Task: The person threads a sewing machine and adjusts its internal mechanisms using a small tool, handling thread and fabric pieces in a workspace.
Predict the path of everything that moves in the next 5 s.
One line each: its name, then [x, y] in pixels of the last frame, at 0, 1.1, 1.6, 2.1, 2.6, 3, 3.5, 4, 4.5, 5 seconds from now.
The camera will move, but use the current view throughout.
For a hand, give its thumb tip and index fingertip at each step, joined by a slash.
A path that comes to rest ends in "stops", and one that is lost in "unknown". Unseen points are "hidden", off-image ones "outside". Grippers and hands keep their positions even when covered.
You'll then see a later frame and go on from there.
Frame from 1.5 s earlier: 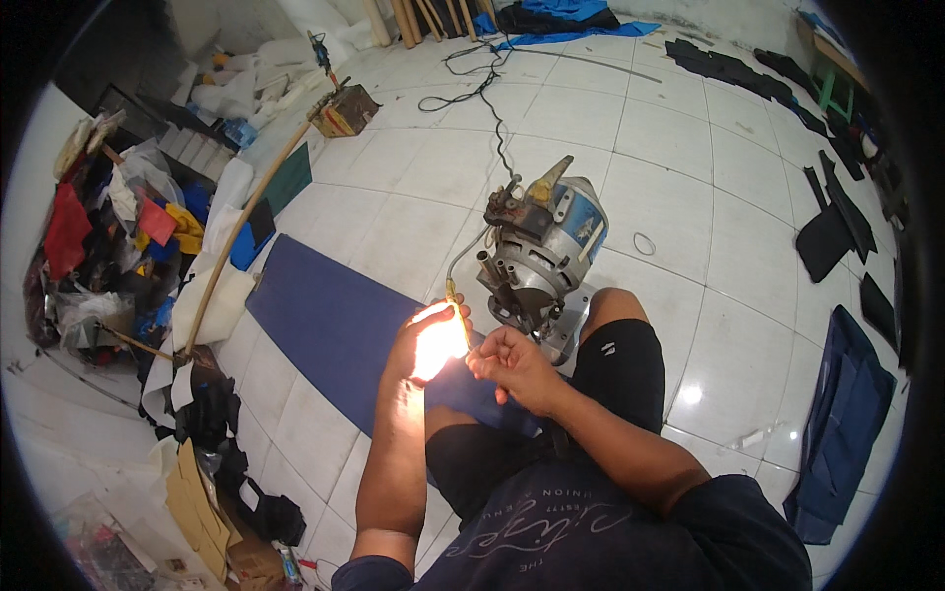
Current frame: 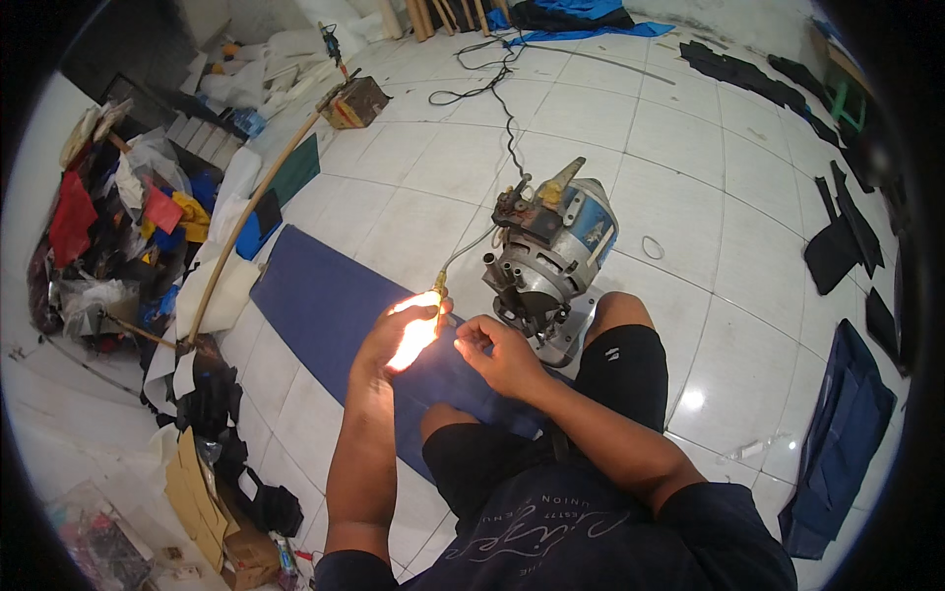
small lit lamp on a flexible neck: [422, 316] [425, 311] [427, 305] [425, 301] [409, 292] [410, 291] [397, 288] [405, 287] stops
left hand: [429, 305]/[442, 297] [444, 311]/[433, 306] [438, 312]/[422, 290] [438, 318]/[423, 283] [422, 299]/[418, 291] [413, 294]/[408, 277] [405, 291]/[394, 290] [397, 281]/[398, 296] [393, 284]/[400, 297] [398, 286]/[408, 302]
right hand: [459, 342]/[462, 336] [446, 300]/[453, 292] [495, 220]/[494, 212] [622, 304]/[621, 300] [444, 325]/[440, 316] [434, 286]/[433, 276] [426, 283]/[423, 274] stops

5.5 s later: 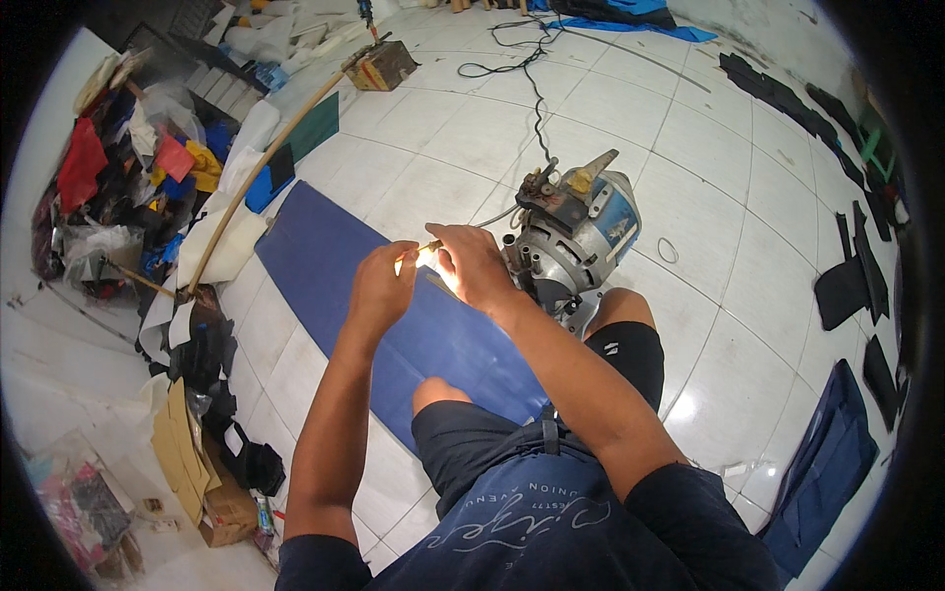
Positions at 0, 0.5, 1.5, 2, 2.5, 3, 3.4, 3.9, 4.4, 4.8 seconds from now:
small lit lamp on a flexible neck: [419, 256] [420, 255] [425, 258] [424, 257] [429, 259] [437, 267] [447, 282] [440, 299] stops
yellow rubber band: [403, 260] [404, 260] [405, 260] [408, 258] [438, 262] [444, 268] [459, 278] [460, 281] [471, 296] [471, 287]
left hand: [413, 254]/[412, 243] [414, 250]/[412, 248] [412, 253]/[415, 252] [412, 255]/[413, 252] [416, 257]/[418, 248] [429, 281]/[421, 254] [450, 295]/[440, 274] [459, 269]/[449, 280] [456, 274]/[457, 285] [456, 271]/[461, 283]
right hand: [440, 254]/[435, 238] [439, 250]/[447, 249] [444, 255]/[447, 248] [451, 262]/[458, 264] [456, 274]/[461, 270] [451, 268]/[451, 270] [464, 285]/[464, 286] [467, 290]/[465, 279] [482, 316]/[492, 319] [480, 303]/[489, 297]

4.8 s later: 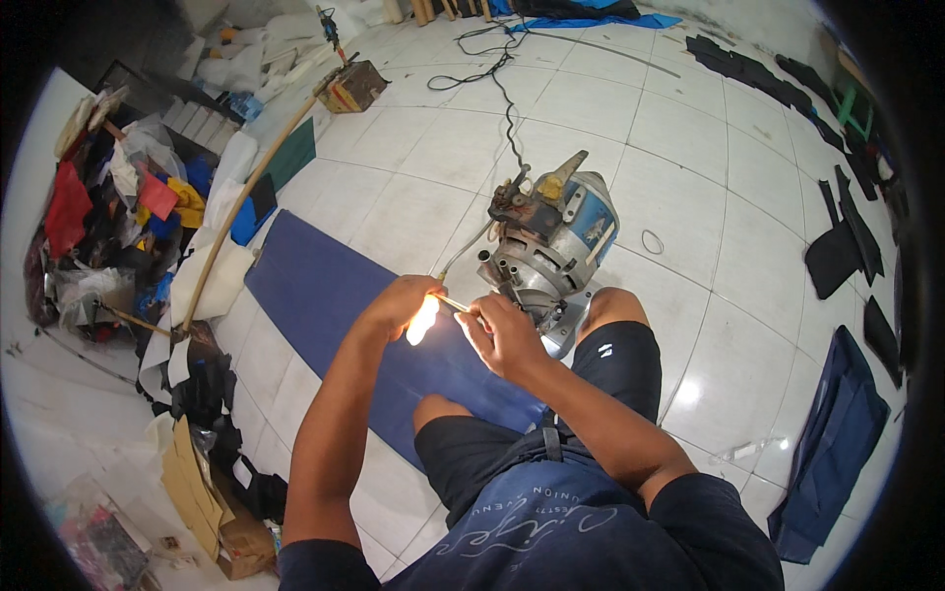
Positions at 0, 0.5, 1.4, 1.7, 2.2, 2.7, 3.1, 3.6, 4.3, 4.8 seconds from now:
small lit lamp on a flexible neck: [422, 318] [424, 317] [429, 313] [430, 313] [433, 316] [440, 322] [451, 331] [469, 332] stops
yellow rubber band: [453, 304] [458, 303] [451, 299] [447, 309] [451, 306] [462, 317] [461, 318] [464, 328] [477, 329] [483, 326]
left hand: [439, 289]/[446, 300] [440, 285]/[446, 295] [441, 275]/[449, 290] [444, 276]/[449, 289] [445, 283]/[454, 293] [446, 288]/[456, 297] [439, 306]/[463, 306] [457, 317]/[475, 310] [468, 315]/[482, 309] [466, 316]/[479, 312]
right hand: [464, 319]/[473, 312] [473, 328]/[470, 320] [474, 312]/[474, 303] [473, 348]/[470, 335] [456, 327]/[468, 326] [488, 314]/[491, 325] [479, 317]/[466, 315] [494, 326]/[478, 322] [509, 332]/[511, 330] [504, 337]/[502, 333]

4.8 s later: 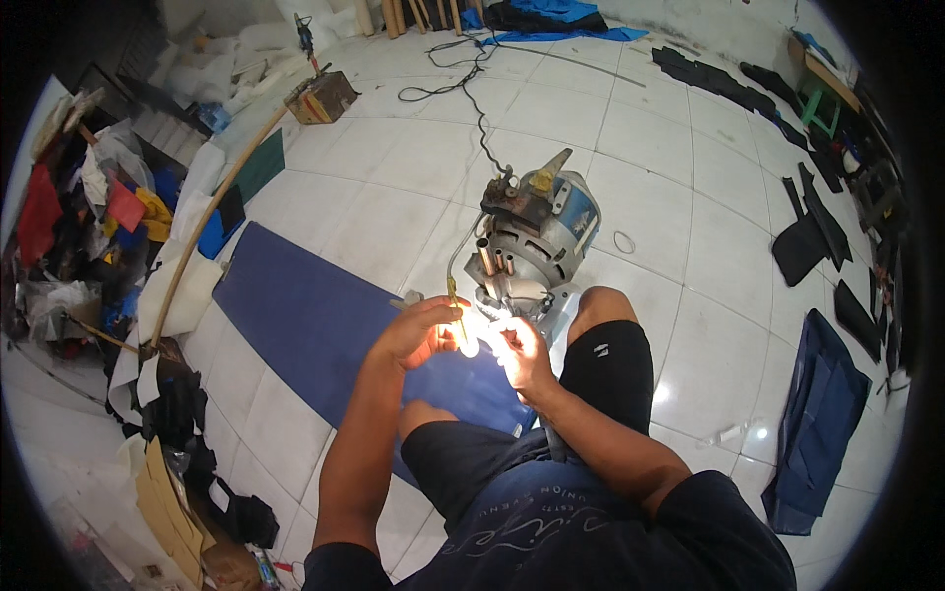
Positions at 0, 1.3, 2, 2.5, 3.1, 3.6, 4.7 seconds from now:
right hand: [493, 332]/[490, 329] [474, 331]/[477, 324] [494, 368]/[494, 349] [473, 390]/[474, 368] [471, 353]/[470, 346] [496, 348]/[497, 334] [482, 368]/[484, 341]

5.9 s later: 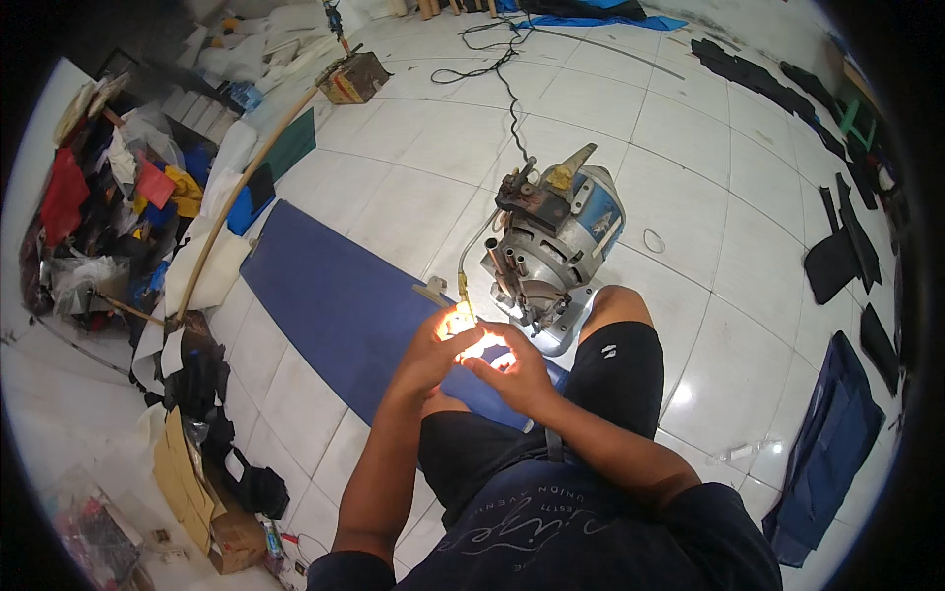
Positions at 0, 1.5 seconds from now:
left hand: [478, 327]/[476, 308] [461, 328]/[456, 320]
right hand: [469, 365]/[481, 326] [471, 309]/[466, 290]

